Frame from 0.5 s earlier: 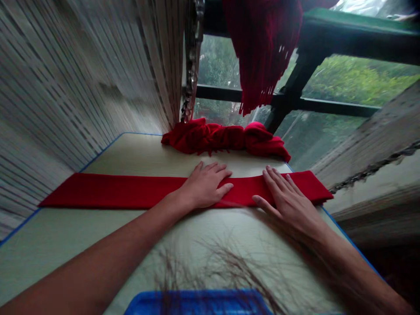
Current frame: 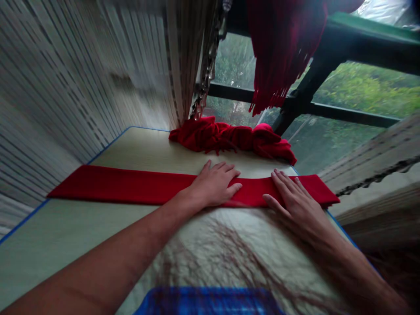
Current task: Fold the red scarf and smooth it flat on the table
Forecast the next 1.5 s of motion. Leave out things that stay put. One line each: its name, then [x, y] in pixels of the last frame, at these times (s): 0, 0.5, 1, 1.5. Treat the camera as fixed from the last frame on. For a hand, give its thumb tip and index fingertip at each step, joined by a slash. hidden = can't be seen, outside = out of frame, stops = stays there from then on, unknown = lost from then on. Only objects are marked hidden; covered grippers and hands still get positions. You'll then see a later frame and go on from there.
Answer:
right hand: [265, 196]/[271, 172] [264, 197]/[270, 173] [258, 198]/[267, 173] [258, 207]/[271, 166]

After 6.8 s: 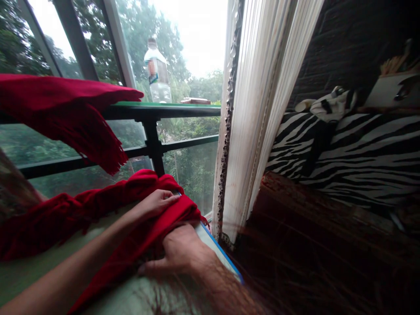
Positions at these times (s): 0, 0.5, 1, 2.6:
long folded red scarf: [112, 267] [91, 275] [68, 290] [93, 281]
left hand: [185, 196]/[174, 206] [180, 198]/[177, 195] [169, 208]/[169, 199] [191, 224]/[189, 206]

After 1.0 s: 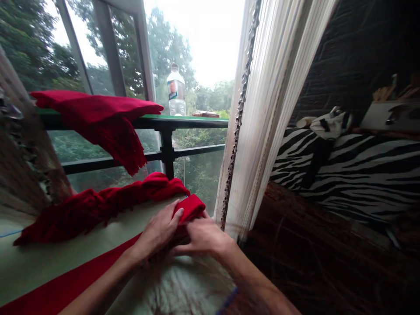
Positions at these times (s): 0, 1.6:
long folded red scarf: [98, 270] [115, 266]
left hand: [181, 208]/[179, 200] [199, 225]/[197, 208]
right hand: [170, 253]/[178, 233] [201, 217]/[200, 208]

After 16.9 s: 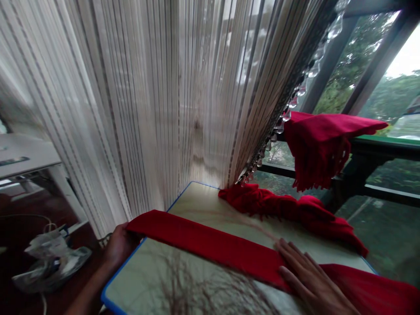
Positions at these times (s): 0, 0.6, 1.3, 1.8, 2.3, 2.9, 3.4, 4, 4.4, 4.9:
long folded red scarf: [253, 261] [257, 261] [262, 261] [261, 254] stops
right hand: [285, 273]/[274, 247] [281, 269]/[275, 245] [279, 267]/[274, 244] [279, 267]/[274, 244] [279, 262]/[277, 242] [278, 259]/[278, 239] [280, 260]/[278, 239] [258, 247]/[258, 224] [256, 251]/[255, 225] [258, 255]/[258, 229]

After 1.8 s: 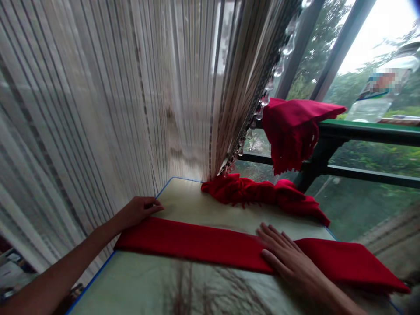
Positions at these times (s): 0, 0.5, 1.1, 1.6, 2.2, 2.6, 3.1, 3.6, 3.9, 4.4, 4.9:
left hand: [164, 209]/[161, 211] [170, 221]/[177, 209] [241, 249]/[241, 223] [242, 251]/[244, 227] [236, 241]/[235, 220] [235, 239]/[235, 220] [236, 241]/[238, 221] [246, 253]/[242, 225] [245, 250]/[242, 226] [238, 242]/[240, 223] [242, 247]/[243, 222]
right hand: [261, 253]/[255, 231] [261, 248]/[258, 228] [260, 245]/[259, 225] [261, 246]/[259, 226] [240, 238]/[240, 214] [239, 242]/[237, 216] [241, 246]/[241, 219] [241, 247]/[239, 220] [240, 248]/[239, 221] [241, 246]/[236, 217] [243, 246]/[240, 221]

